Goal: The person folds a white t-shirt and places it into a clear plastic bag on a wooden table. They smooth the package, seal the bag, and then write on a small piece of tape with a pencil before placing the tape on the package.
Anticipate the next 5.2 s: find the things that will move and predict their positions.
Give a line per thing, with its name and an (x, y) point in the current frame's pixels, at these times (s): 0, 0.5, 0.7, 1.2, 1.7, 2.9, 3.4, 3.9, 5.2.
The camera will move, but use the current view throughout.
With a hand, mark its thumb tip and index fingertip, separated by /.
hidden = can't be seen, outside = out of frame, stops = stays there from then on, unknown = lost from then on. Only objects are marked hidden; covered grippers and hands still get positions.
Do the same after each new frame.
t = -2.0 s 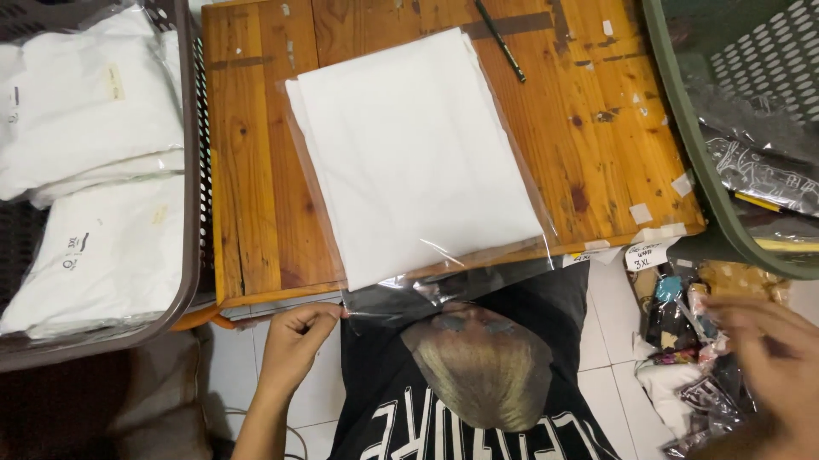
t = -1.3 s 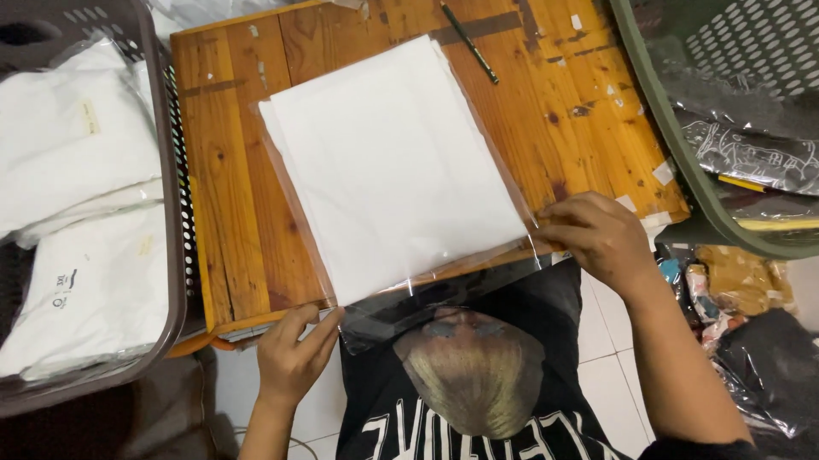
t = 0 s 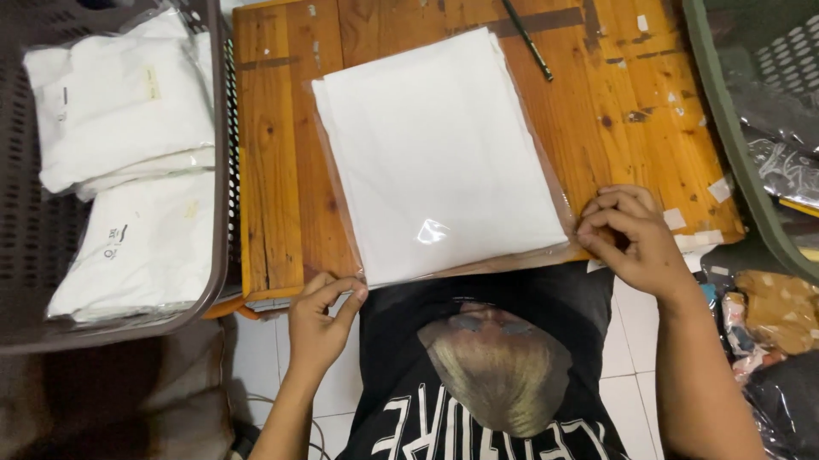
left hand: (364, 290)/(367, 289) (371, 298)/(373, 285) (370, 302)/(387, 294) (365, 294)/(376, 293) (365, 290)/(371, 282) (362, 281)/(363, 284) (365, 281)/(364, 283) (360, 282)/(364, 283) (352, 266)/(352, 272)
right hand: (581, 239)/(580, 235) (571, 254)/(572, 242) (575, 255)/(575, 242) (588, 234)/(587, 231) (572, 247)/(572, 222) (571, 231)/(568, 224) (567, 229)/(570, 224) (593, 204)/(580, 219) (569, 214)/(566, 211)

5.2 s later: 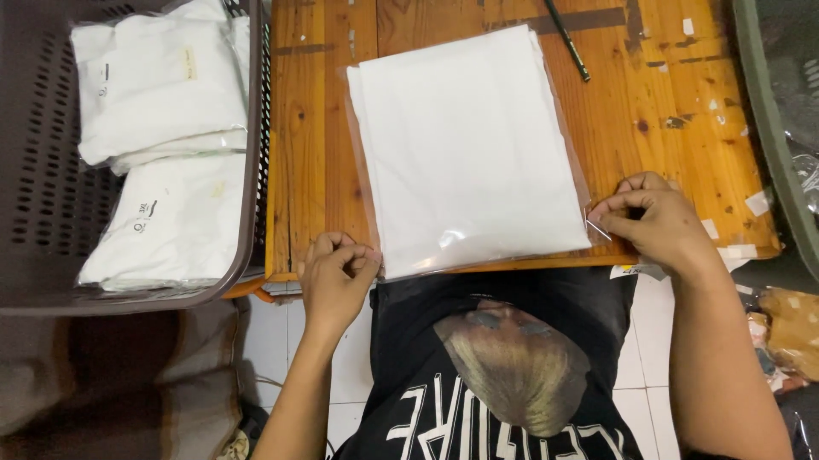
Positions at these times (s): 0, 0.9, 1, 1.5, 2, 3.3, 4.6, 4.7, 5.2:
left hand: (376, 254)/(374, 261) (373, 263)/(372, 263) (372, 263)/(371, 263) (372, 263)/(373, 264) (372, 262)/(372, 264) (372, 261)/(371, 264) (393, 273)/(375, 272) (407, 285)/(373, 270) (378, 265)/(376, 268)
right hand: (598, 218)/(595, 214) (593, 202)/(595, 199) (594, 203)/(594, 200) (595, 200)/(593, 202) (607, 215)/(599, 217) (607, 199)/(596, 218) (588, 223)/(589, 233) stops

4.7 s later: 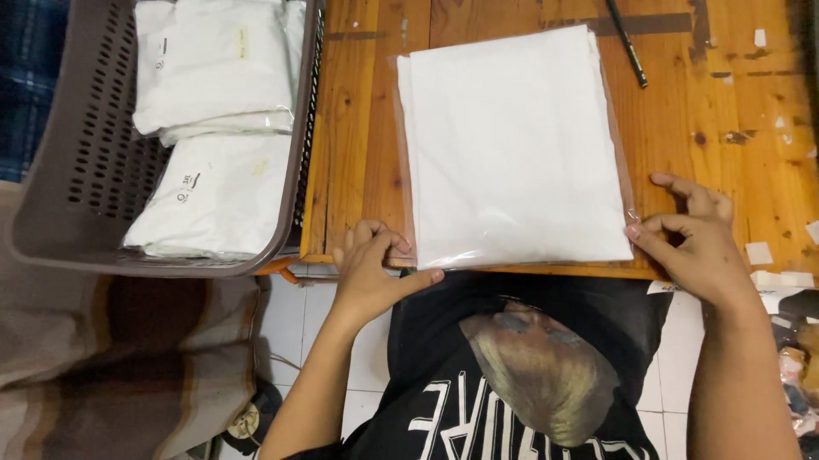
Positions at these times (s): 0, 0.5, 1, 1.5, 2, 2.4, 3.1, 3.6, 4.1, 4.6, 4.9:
left hand: (442, 277)/(408, 259) (413, 255)/(410, 258) (409, 250)/(405, 261) (412, 250)/(403, 251) (403, 254)/(423, 256) (425, 254)/(421, 257) (416, 254)/(404, 246) (447, 251)/(439, 220) (489, 217)/(481, 168) (414, 208)/(407, 164) (505, 187)/(483, 133)
right hand: (633, 234)/(631, 242) (632, 234)/(632, 242) (634, 234)/(633, 244) (631, 236)/(634, 243) (632, 235)/(633, 245) (632, 236)/(634, 245) (633, 233)/(641, 253) (669, 199)/(672, 184) (613, 201)/(582, 157) (722, 186)/(687, 152) (718, 161)/(695, 104)

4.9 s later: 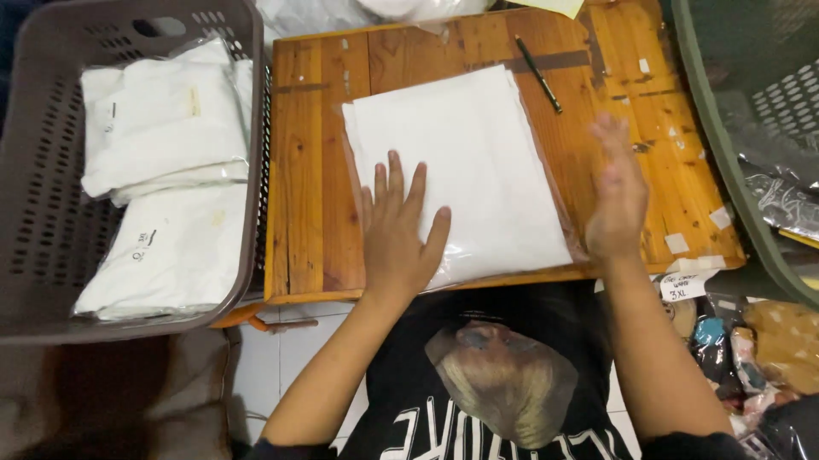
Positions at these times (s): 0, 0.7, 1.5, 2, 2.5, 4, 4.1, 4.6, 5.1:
white t-shirt in clear plastic bag: (454, 179) (450, 180) (454, 181) (453, 183) (455, 182) (434, 234) (416, 239) (416, 192) (411, 184)
left hand: (446, 211)/(422, 165) (459, 185)/(419, 154) (444, 147)/(416, 127) (427, 124)/(401, 103) (433, 126)/(399, 103) (329, 173)/(331, 157) (300, 181)/(301, 163) (387, 187)/(363, 140) (395, 218)/(366, 166)
right hand: (612, 170)/(591, 126) (457, 185)/(464, 143) (483, 112)/(489, 87) (433, 126)/(441, 95) (432, 126)/(439, 96) (481, 315)/(453, 294) (484, 318)/(455, 286) (497, 229)/(561, 179) (434, 306)/(425, 240)

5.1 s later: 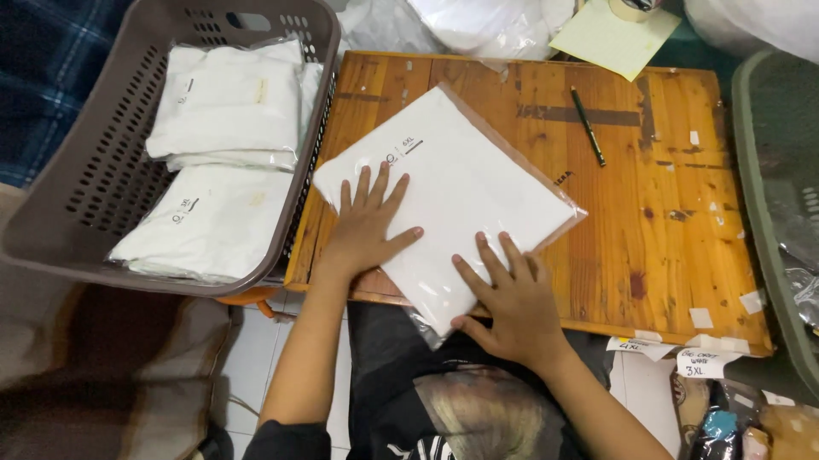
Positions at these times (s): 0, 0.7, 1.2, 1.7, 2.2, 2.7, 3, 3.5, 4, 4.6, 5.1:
white t-shirt in clear plastic bag: (443, 204) (431, 209) (435, 191) (429, 149) (435, 139) stops
dark green pencil: (587, 126) (587, 126) (587, 126) (587, 126) (582, 103) (601, 116) (584, 127) (575, 109) (570, 60) stops
roll of masking tape: (632, 6) (632, 6) (632, 6) (632, 6) (632, 6) (632, 6) (632, 6) outside (599, 83) (593, 86) (580, 106)
small black thread snips: outside outside outside outside outside outside outside outside hidden hidden (591, 122)
left hand: (424, 232)/(406, 179) (385, 259)/(353, 213) (408, 284)/(430, 250) (425, 286)/(423, 217) (483, 166)/(488, 127) (585, 113)/(592, 95) (563, 120)/(567, 115) (587, 112)/(561, 107) (604, 70)/(599, 16) (597, 63)/(594, 55) (578, 73)/(565, 84)
right hand: (445, 323)/(449, 258) (488, 285)/(505, 229) (480, 294)/(473, 245) (559, 137)/(546, 104) (576, 134)/(562, 116) (587, 120)/(591, 94) (625, 65)/(634, 53) (620, 2)/outside (591, 107)/(598, 89) (588, 105)/(593, 94) (575, 123)/(582, 114)

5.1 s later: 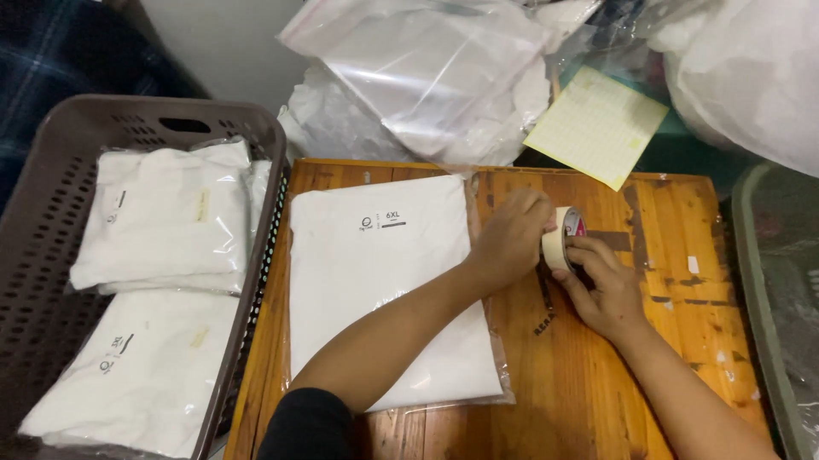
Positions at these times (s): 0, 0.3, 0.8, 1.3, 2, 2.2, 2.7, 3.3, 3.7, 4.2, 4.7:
roll of masking tape: (562, 239) (561, 238) (574, 230) (569, 235) (579, 231) (557, 231) (555, 247) (565, 243) (568, 243) (575, 248) (577, 249)
small black thread snips: (575, 264) (583, 266) (587, 257) (582, 269) (600, 259) (591, 247) (635, 240) (603, 244) stops
left hand: (556, 219)/(542, 226) (544, 219)/(542, 231) (577, 257)/(554, 236) (562, 228)/(560, 223) (573, 237)/(573, 239) (580, 246)/(563, 207) (572, 241)/(577, 216) (561, 258)/(594, 221) (565, 259)/(595, 226) (568, 263)/(605, 243) (570, 266)/(607, 236)
right hand: (556, 270)/(564, 260) (562, 266)/(568, 260) (569, 247)/(573, 241) (555, 264)/(560, 256) (581, 249)/(576, 244) (589, 249)/(584, 239) (639, 251)/(655, 248) (620, 252)/(608, 234) (623, 249)/(616, 234) (610, 250)/(603, 235) (614, 244)/(601, 239)

